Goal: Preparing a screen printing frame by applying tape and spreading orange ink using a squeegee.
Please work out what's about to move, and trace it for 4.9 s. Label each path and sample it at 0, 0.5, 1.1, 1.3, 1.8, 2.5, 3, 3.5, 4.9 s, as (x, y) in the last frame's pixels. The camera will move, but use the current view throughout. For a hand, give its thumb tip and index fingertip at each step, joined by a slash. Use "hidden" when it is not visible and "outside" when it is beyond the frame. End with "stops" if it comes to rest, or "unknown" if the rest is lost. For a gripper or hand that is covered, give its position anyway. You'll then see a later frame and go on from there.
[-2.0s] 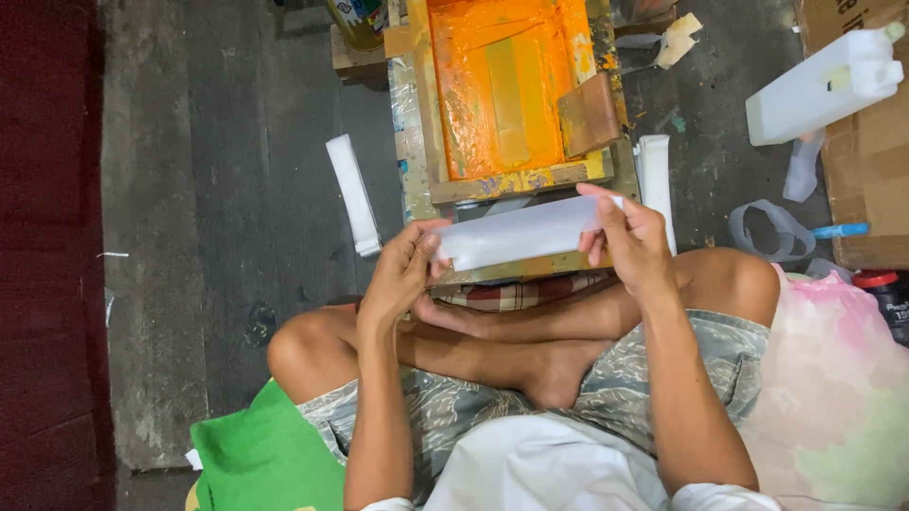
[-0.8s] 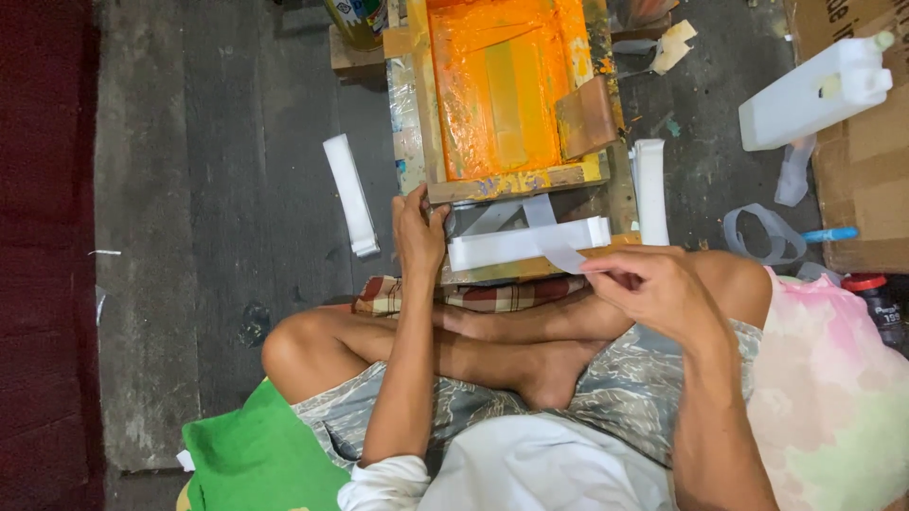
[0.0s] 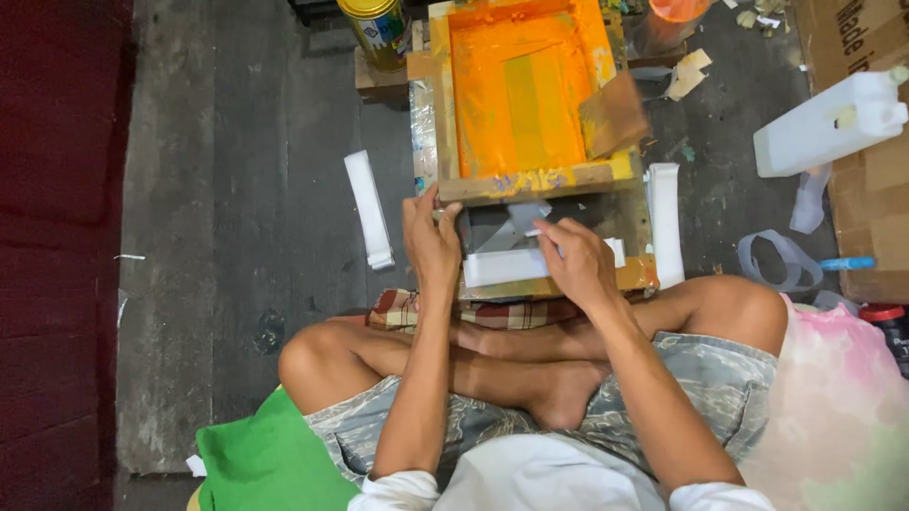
translucent white ribbon strip: (527, 214) (526, 170) (525, 164) (524, 165) (525, 166) hidden hidden hidden hidden
wooden screen printing frame with orange ink: (528, 97) (532, 43) (533, 36) (532, 37) (529, 40) (522, 111) (523, 110) (525, 101) (525, 101)
brown wooden squeegee: (612, 115) (612, 115) (612, 115) (612, 115) (612, 115) (612, 115) (612, 115) (568, 86) (533, 140)
left hand: (456, 204)/(439, 187) (437, 127)/(420, 112) (431, 119)/(415, 103) (432, 118)/(415, 103) (433, 125)/(415, 109) (459, 222)/(442, 206) (486, 209)/(441, 177) (490, 150)/(443, 117) (465, 139)/(470, 114)
right hand: (545, 239)/(531, 228) (536, 245)/(536, 233) (540, 236)/(534, 222) (538, 238)/(533, 218) (540, 232)/(530, 214) (546, 253)/(534, 234) (612, 200)/(609, 174) (571, 117)/(578, 111) (542, 176)/(544, 155)

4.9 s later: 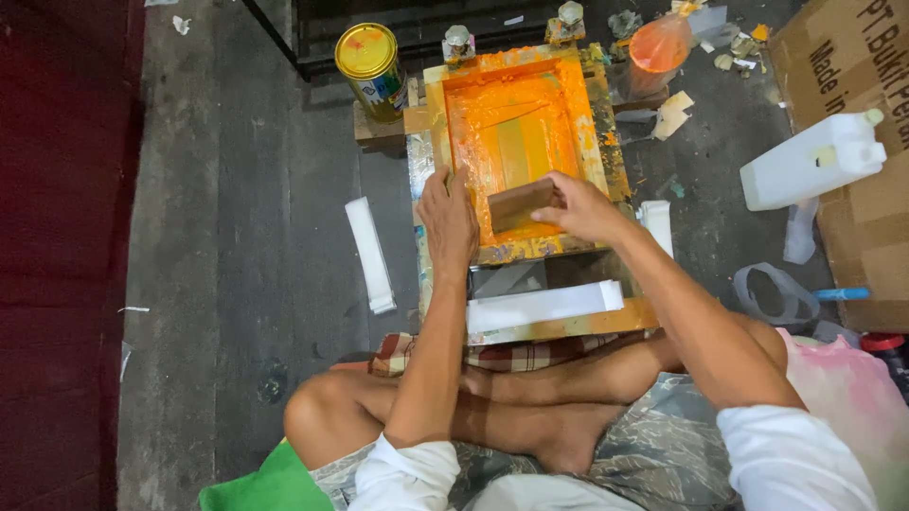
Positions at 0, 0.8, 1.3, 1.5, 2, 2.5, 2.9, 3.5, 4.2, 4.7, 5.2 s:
brown wooden squeegee: (524, 204) (522, 163) (525, 235) (524, 227) (524, 225) (525, 224) (525, 194) (520, 139) (535, 236) (532, 225) (522, 145)
left hand: (460, 191)/(464, 168) (503, 204)/(473, 168) (501, 237)/(498, 222) (504, 236)/(491, 232) (505, 236)/(490, 227) (504, 237)/(490, 228) (501, 211)/(488, 192) (481, 156)/(489, 142) (503, 241)/(496, 231) (501, 239)/(493, 222) (491, 172)/(486, 154)
right hand: (536, 222)/(537, 202) (531, 173)/(532, 158) (538, 237)/(540, 219) (532, 231)/(539, 205) (532, 229)/(542, 203) (531, 230)/(542, 201) (542, 203)/(546, 174) (539, 147)/(540, 133) (550, 234)/(552, 211) (548, 230)/(552, 204) (537, 164)/(546, 137)

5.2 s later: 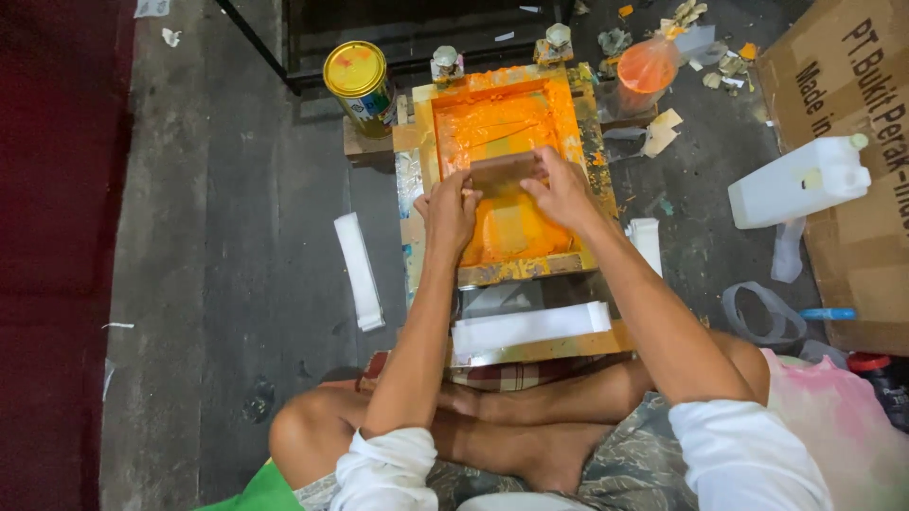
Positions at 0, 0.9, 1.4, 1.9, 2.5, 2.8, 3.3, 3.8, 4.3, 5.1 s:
brown wooden squeegee: (504, 172) (515, 249) (513, 239) (504, 175) (507, 200) (513, 246) (512, 235) (504, 174) (503, 183) (508, 241)
left hand: (477, 192)/(472, 174) (484, 259)/(486, 243) (491, 257)/(479, 238) (474, 190)/(473, 177) (464, 211)/(480, 196) (476, 251)/(483, 241) (487, 255)/(478, 235) (473, 194)/(472, 173) (467, 196)/(477, 181) (483, 263)/(478, 240)
right hand: (523, 185)/(531, 158) (542, 250)/(538, 238) (536, 252)/(538, 225) (522, 183)/(529, 168) (529, 202)/(530, 191) (541, 248)/(533, 235) (534, 249)/(532, 214) (524, 188)/(526, 163) (532, 187)/(526, 171) (533, 253)/(529, 219)

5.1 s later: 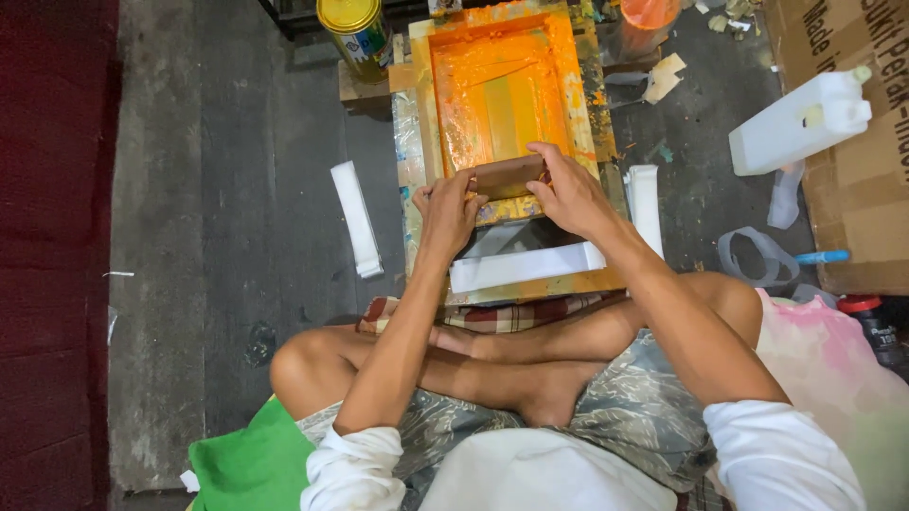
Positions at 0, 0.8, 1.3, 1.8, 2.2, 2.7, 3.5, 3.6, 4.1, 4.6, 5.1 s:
brown wooden squeegee: (507, 176) (500, 89) (506, 154) (506, 175) (507, 148) (500, 93) (508, 179) (507, 174) (506, 143) (499, 94) (506, 165)
left hand: (482, 200)/(477, 177) (459, 101)/(468, 87) (468, 168)/(473, 152) (480, 196)/(474, 178) (482, 174)/(473, 154) (466, 106)/(472, 95) (476, 198)/(474, 184) (484, 198)/(477, 175) (482, 172)/(472, 151) (463, 105)/(471, 95) (469, 183)/(475, 163)
right hand: (532, 186)/(528, 150) (524, 91)/(524, 73) (535, 159)/(526, 139) (532, 184)/(528, 147) (528, 161)/(526, 124) (526, 97)/(526, 79) (540, 184)/(534, 163) (536, 183)/(530, 148) (529, 155)/(526, 118) (525, 96)/(524, 81) (535, 171)/(530, 153)

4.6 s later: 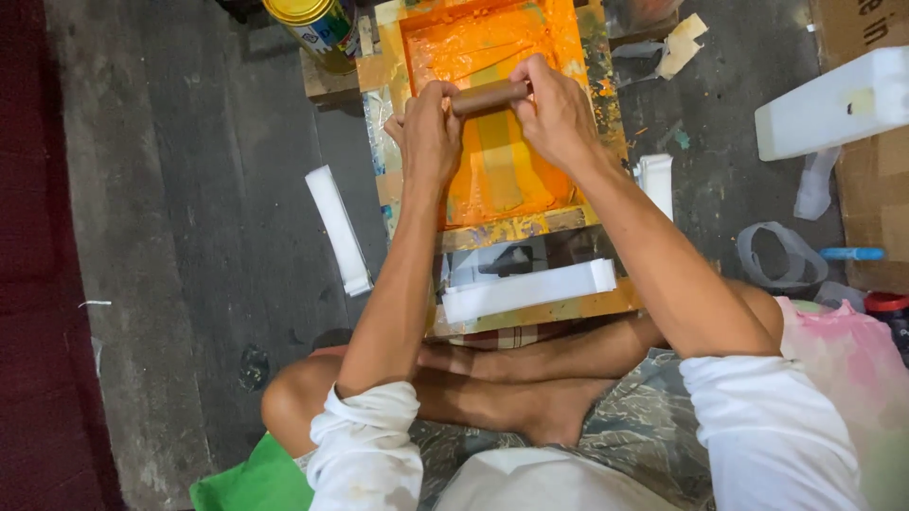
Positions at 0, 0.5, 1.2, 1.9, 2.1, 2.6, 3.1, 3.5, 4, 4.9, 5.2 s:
brown wooden squeegee: (489, 98) (501, 182) (500, 190) (488, 99) (492, 128) (504, 210) (501, 179) (489, 106) (492, 143) (501, 186) (490, 125)
left hand: (446, 111)/(456, 100) (459, 200)/(465, 179) (473, 213)/(465, 187) (449, 113)/(453, 101) (444, 145)/(457, 129) (462, 224)/(467, 205) (469, 208)/(462, 181) (454, 133)/(451, 114) (447, 159)/(456, 143) (471, 217)/(463, 192) (450, 157)/(454, 141)
right hand: (520, 98)/(518, 82) (535, 190)/(528, 173) (536, 202)/(524, 161) (522, 106)/(517, 86) (524, 136)/(521, 116) (539, 219)/(532, 202) (528, 199)/(523, 158) (515, 116)/(517, 84) (529, 147)/(526, 136) (529, 203)/(522, 158) (518, 139)/(516, 101)

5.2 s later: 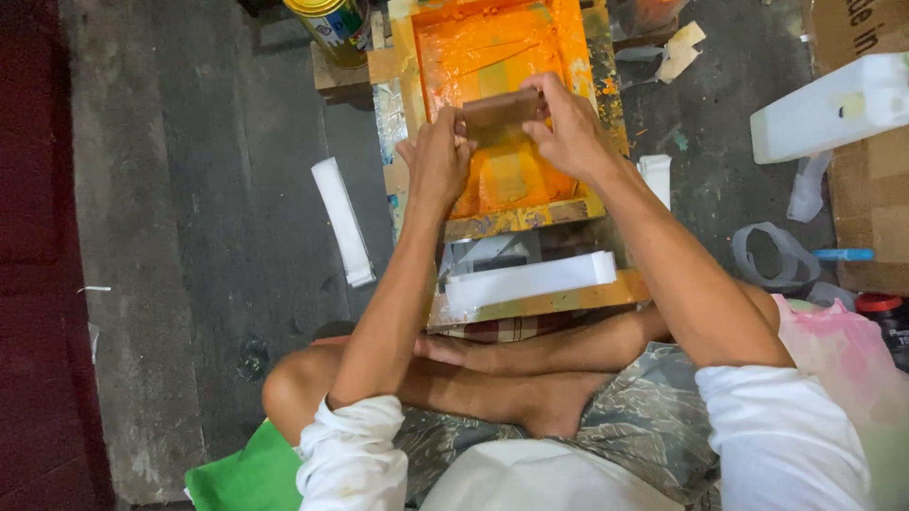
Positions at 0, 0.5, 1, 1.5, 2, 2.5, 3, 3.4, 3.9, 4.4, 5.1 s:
brown wooden squeegee: (501, 115) (503, 118) (515, 200) (512, 181) (496, 94) (504, 144) (512, 195) (505, 154) (499, 102) (511, 193) (586, 151)
left hand: (461, 146)/(465, 130) (454, 135)/(467, 118) (477, 217)/(475, 202) (486, 200)/(476, 177) (466, 115)/(465, 104) (463, 160)/(468, 142) (477, 212)/(473, 191) (472, 175)/(468, 152) (451, 118)/(462, 100) (465, 209)/(474, 191) (476, 211)/(428, 174)
right hand: (528, 129)/(527, 92) (537, 124)/(530, 105) (550, 215)/(545, 194) (533, 185)/(528, 158) (518, 98)/(519, 76) (533, 154)/(524, 137) (539, 204)/(532, 178) (531, 164)/(524, 130) (526, 109)/(523, 89) (545, 202)/(533, 188) (581, 172)/(595, 176)

